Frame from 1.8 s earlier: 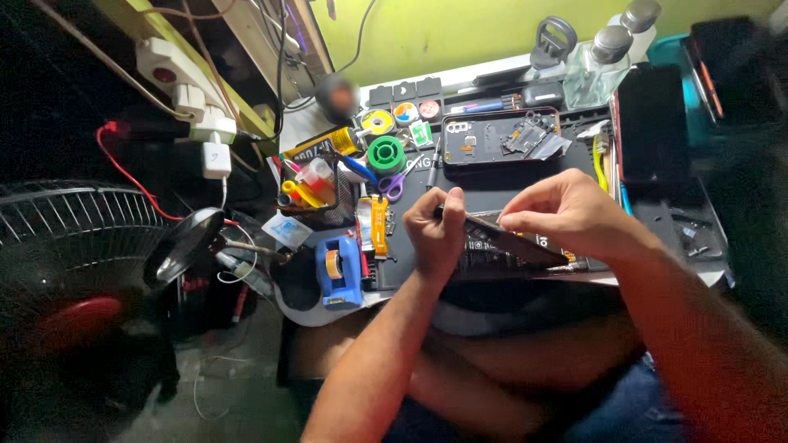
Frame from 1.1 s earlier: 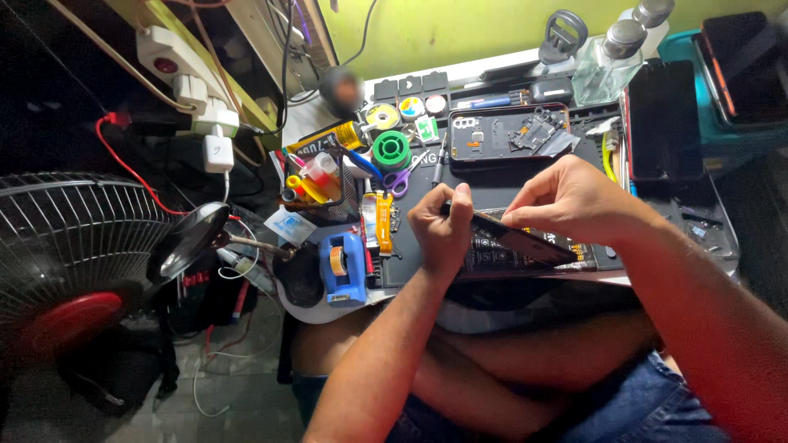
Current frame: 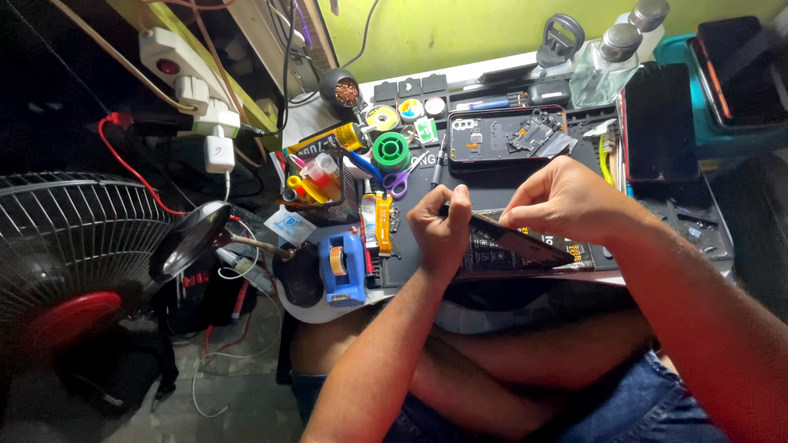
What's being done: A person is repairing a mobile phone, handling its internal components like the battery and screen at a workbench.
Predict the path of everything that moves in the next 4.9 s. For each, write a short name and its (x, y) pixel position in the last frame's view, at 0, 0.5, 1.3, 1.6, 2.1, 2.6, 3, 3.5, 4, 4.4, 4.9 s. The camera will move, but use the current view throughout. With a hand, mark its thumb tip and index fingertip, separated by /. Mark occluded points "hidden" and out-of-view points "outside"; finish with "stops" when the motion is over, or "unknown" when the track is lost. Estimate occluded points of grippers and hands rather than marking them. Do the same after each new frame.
black phone chassis with screen: (508, 237) (509, 238) (509, 238) (509, 237) (509, 238) (508, 237) (508, 238) (508, 238) (509, 238) (508, 238) (489, 228)
right hand: (505, 221)/(505, 222) (505, 222)/(506, 223) (504, 222)/(506, 223) (503, 222)/(505, 223) (503, 222)/(505, 223) (503, 220)/(504, 221) (503, 222)/(504, 221) (505, 221)/(505, 223) (505, 222)/(504, 222) (505, 222)/(505, 222) (496, 254)/(490, 220)

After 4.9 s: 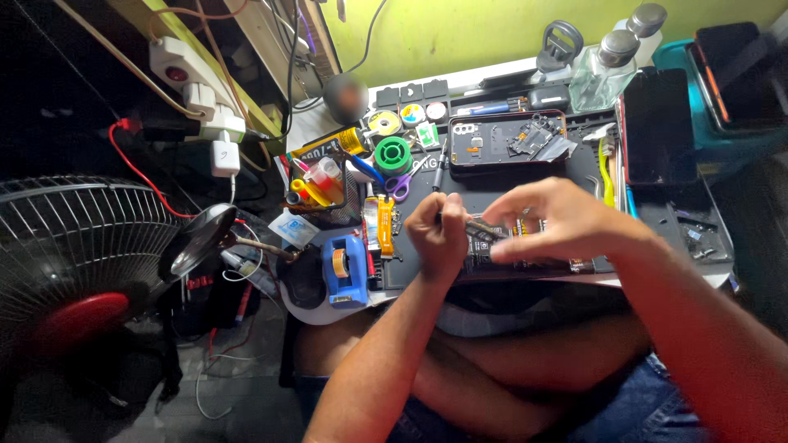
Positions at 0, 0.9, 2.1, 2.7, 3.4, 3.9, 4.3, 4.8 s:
black phone chassis with screen: (489, 230) (479, 214) (481, 218) (482, 216) (495, 218) (494, 217) (493, 217) (496, 222)
left hand: (453, 194)/(459, 225) (476, 200)/(471, 181) (476, 204)/(472, 186) (478, 204)/(474, 186) (503, 220)/(477, 166) (499, 215)/(479, 166) (495, 213)/(478, 167) (498, 219)/(478, 168)
right hand: (495, 256)/(490, 222) (497, 192)/(495, 177) (499, 201)/(497, 191) (497, 200)/(496, 183) (492, 208)/(487, 196) (487, 210)/(481, 196) stops

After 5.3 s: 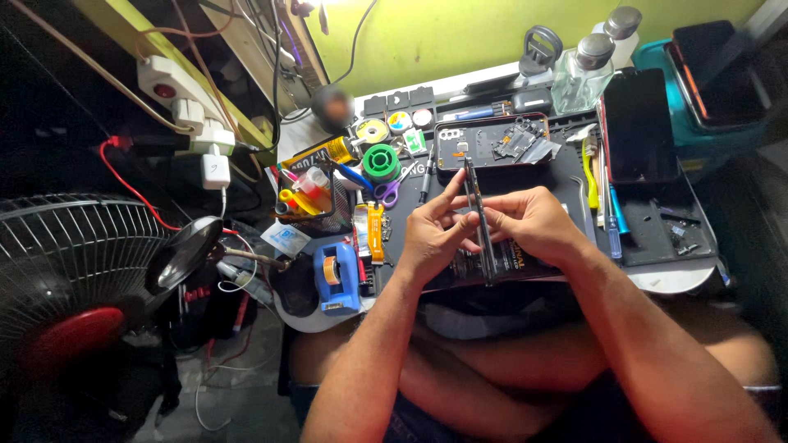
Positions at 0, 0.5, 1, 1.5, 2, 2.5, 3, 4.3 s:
black phone chassis with screen: (479, 221) (474, 222) (473, 221) (475, 225) (471, 227) (468, 225) (466, 227) (458, 220)
white phone battery: hidden hidden (477, 233) (480, 236) (475, 237) (471, 237) (468, 237) (461, 231)
left hand: (479, 215)/(464, 173) (464, 206)/(461, 173) (469, 221)/(468, 178) (463, 228)/(481, 184) (457, 220)/(483, 192) (452, 206)/(477, 197) (450, 202)/(477, 226) (443, 196)/(473, 189)
right hand: (474, 213)/(467, 205) (475, 209)/(470, 202) (480, 208)/(488, 189) (482, 211)/(483, 191) (482, 211)/(483, 195) (479, 211)/(478, 196) (476, 214)/(477, 197) (501, 201)/(482, 198)

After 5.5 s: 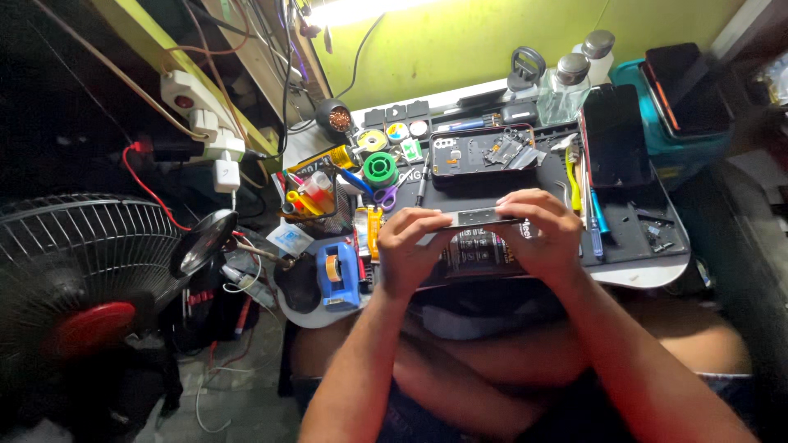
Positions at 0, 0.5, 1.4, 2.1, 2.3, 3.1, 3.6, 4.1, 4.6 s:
black phone chassis with screen: (478, 219) (469, 205) (456, 208) (443, 202) (430, 205) (439, 206) (447, 210) (450, 208) (454, 200)
left hand: (456, 226)/(454, 219) (450, 214)/(445, 212) (426, 210)/(444, 192) (458, 218)/(437, 179) (432, 225)/(435, 182) (437, 219)/(448, 188) (452, 220)/(453, 189) (466, 233)/(453, 187) (475, 235)/(447, 177)
right hand: (488, 223)/(496, 213) (501, 203)/(508, 171) (478, 192)/(472, 199) (455, 240)/(459, 216) (462, 245)/(465, 231) (457, 256)/(460, 237) (465, 264)/(464, 243) (482, 262)/(467, 236) (476, 252)/(472, 229)

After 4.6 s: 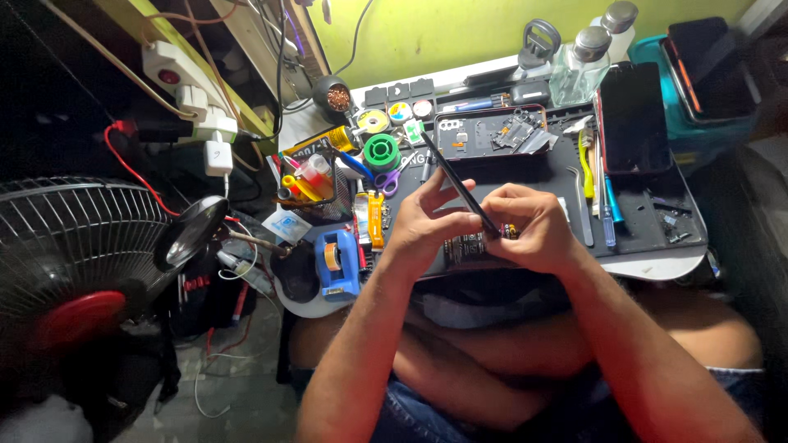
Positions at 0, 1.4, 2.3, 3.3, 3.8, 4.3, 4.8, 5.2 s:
black phone chassis with screen: (461, 186) (485, 160) (519, 130) (488, 193) (489, 194) (486, 201) (488, 208) (488, 210)
white phone battery: hidden (448, 186) (461, 214) (457, 196) stops
left hand: (482, 223)/(453, 161) (444, 211)/(444, 161) (459, 254)/(442, 170) (454, 207)/(445, 189) (449, 206)/(433, 197) (448, 202)/(440, 189) (466, 213)/(453, 203) (461, 211)/(449, 206)
right hand: (483, 240)/(479, 216) (480, 218)/(492, 207) (504, 194)/(518, 183) (526, 190)/(519, 179) (526, 190)/(521, 179) (524, 193)/(527, 171) (492, 214)/(517, 193) (489, 211)/(524, 210)

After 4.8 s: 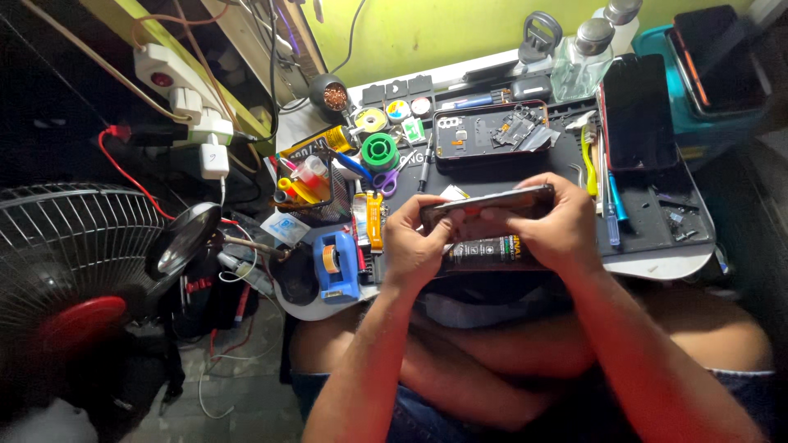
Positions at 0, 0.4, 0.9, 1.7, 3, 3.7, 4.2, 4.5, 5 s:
black phone chassis with screen: (488, 209) (487, 212) (492, 213) (487, 216) (488, 229) (473, 196) (490, 238) (484, 243) (460, 242)
left hand: (465, 215)/(452, 204) (460, 213)/(447, 208) (477, 217)/(456, 210) (477, 222)/(453, 218) (479, 257)/(420, 238) (428, 204)/(416, 192) (441, 240)/(451, 239) (434, 209)/(447, 222) (437, 162)/(441, 204)
right hand: (492, 214)/(517, 192) (488, 212)/(524, 211) (509, 210)/(520, 202) (479, 222)/(511, 207) (514, 235)/(489, 195) (493, 244)/(549, 157) (513, 260)/(518, 236) (487, 270)/(480, 241) (462, 277)/(454, 226)

